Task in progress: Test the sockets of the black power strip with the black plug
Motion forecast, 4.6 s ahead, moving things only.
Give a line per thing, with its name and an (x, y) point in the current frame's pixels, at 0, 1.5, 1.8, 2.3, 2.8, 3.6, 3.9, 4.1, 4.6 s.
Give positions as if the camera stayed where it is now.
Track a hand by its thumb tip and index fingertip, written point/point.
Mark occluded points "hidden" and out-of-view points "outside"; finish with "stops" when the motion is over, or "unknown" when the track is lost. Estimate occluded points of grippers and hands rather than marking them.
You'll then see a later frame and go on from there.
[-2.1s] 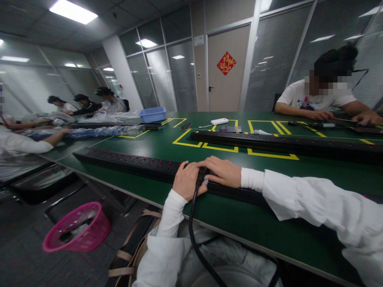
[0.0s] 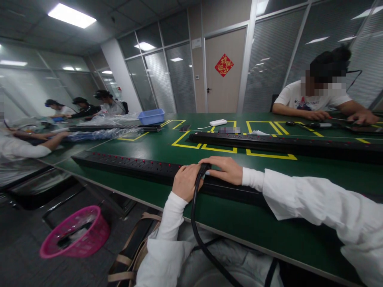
black plug with cord: (203, 170) (207, 175) (207, 176) (209, 177) (201, 175) stops
left hand: (201, 176)/(204, 168) (212, 184)/(209, 170) (213, 183)/(210, 171) (214, 182)/(209, 172) (207, 182)/(203, 171) (205, 182)/(202, 172) stops
right hand: (208, 172)/(200, 163) (212, 176)/(206, 169) (213, 180)/(205, 170) (214, 178)/(203, 168) (205, 179)/(194, 168) stops

